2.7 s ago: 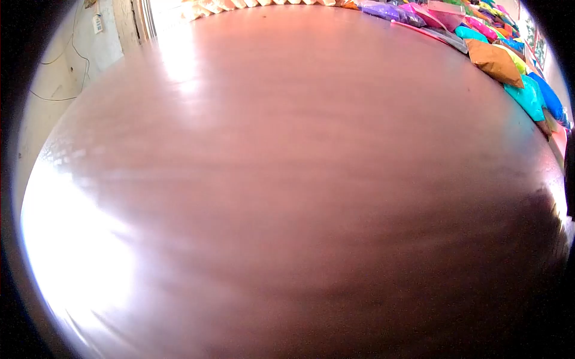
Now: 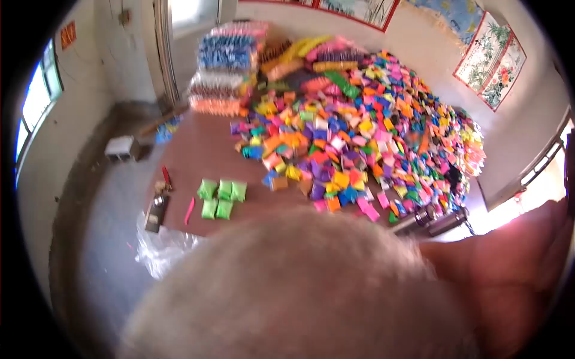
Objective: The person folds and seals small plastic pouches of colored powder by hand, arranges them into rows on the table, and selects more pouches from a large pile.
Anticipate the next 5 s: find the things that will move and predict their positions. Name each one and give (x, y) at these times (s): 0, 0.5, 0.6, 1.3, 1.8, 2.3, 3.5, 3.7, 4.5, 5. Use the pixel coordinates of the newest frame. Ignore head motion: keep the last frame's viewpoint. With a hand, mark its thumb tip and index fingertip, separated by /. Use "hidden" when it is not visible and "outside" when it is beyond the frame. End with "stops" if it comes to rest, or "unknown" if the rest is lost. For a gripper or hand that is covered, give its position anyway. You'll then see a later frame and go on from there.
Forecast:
light green powder pouch: hidden (288, 227) (288, 227) (288, 223) (281, 215) (273, 215) (269, 218) (275, 214) (274, 207) (272, 212)

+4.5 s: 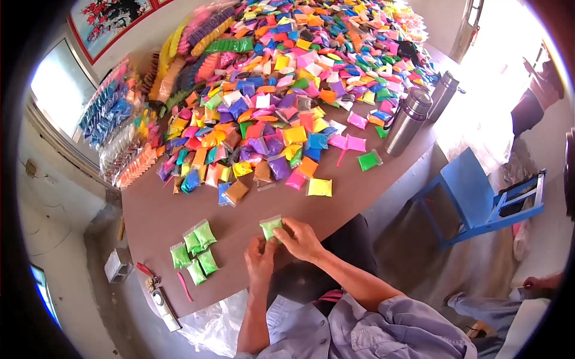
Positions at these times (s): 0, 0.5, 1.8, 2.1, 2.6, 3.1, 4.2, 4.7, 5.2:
light green powder pouch: (271, 228) (274, 235) (272, 243) (272, 237) (272, 233) (272, 236) (272, 247) (271, 245) (268, 237)

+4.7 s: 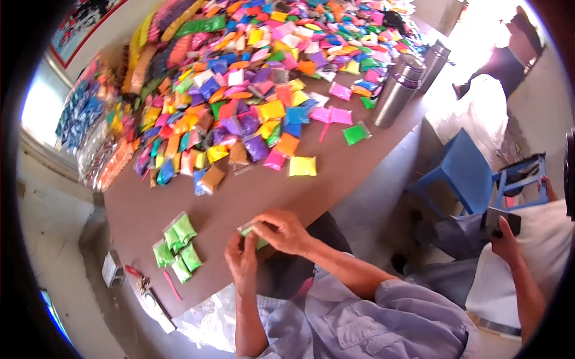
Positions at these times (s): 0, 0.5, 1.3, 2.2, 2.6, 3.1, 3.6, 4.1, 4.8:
light green powder pouch: (254, 236) (249, 227) (193, 256) (177, 267) (172, 268) stops
left hand: (254, 232)/(255, 232) (252, 232)/(253, 229) (194, 264)/(195, 263) (183, 273)/(172, 267) (178, 273)/(166, 268) (159, 254)/(148, 245) (156, 245)/(148, 250) (156, 245)/(152, 252) (149, 236)/(142, 239)

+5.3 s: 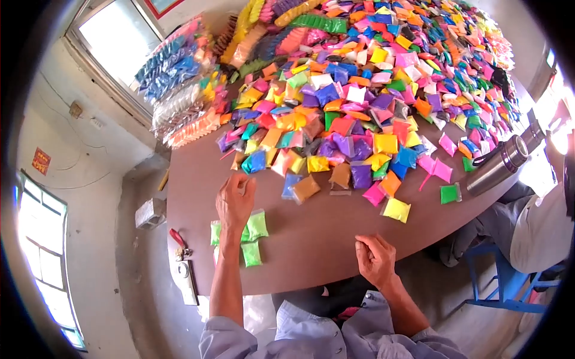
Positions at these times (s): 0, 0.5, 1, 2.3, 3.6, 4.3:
light green powder pouch: hidden hidden hidden (363, 118) (320, 257) (316, 264)
left hand: (252, 181)/(245, 179) (289, 150)/(281, 147) (344, 152)/(333, 141) (350, 116)/(348, 113) (318, 259)/(318, 254) (314, 257)/(318, 257)
right hand: (359, 243)/(359, 239) (360, 239)/(360, 236) (359, 241)/(360, 237) (360, 244)/(363, 236) (329, 257)/(328, 252) (325, 261)/(327, 259)

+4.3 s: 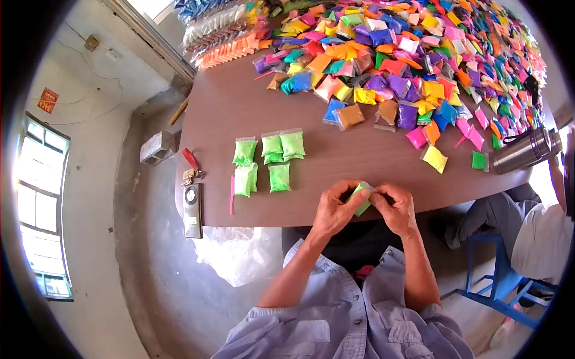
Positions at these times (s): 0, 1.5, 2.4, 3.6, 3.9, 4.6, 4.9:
light green powder pouch: (361, 197) (371, 189) (372, 200) (364, 199) (367, 186) (372, 190) (370, 191)
left hand: (362, 188)/(363, 190) (371, 198)/(364, 198) (369, 195)/(368, 192) (366, 192)/(363, 191) (371, 190)/(366, 185) (365, 190)/(362, 182) (364, 190)/(361, 189)
right hand: (372, 195)/(373, 194) (380, 187)/(377, 187) (377, 194)/(375, 189) (375, 194)/(374, 191) (379, 189)/(377, 184) (386, 188)/(383, 180) (380, 189)/(376, 182)

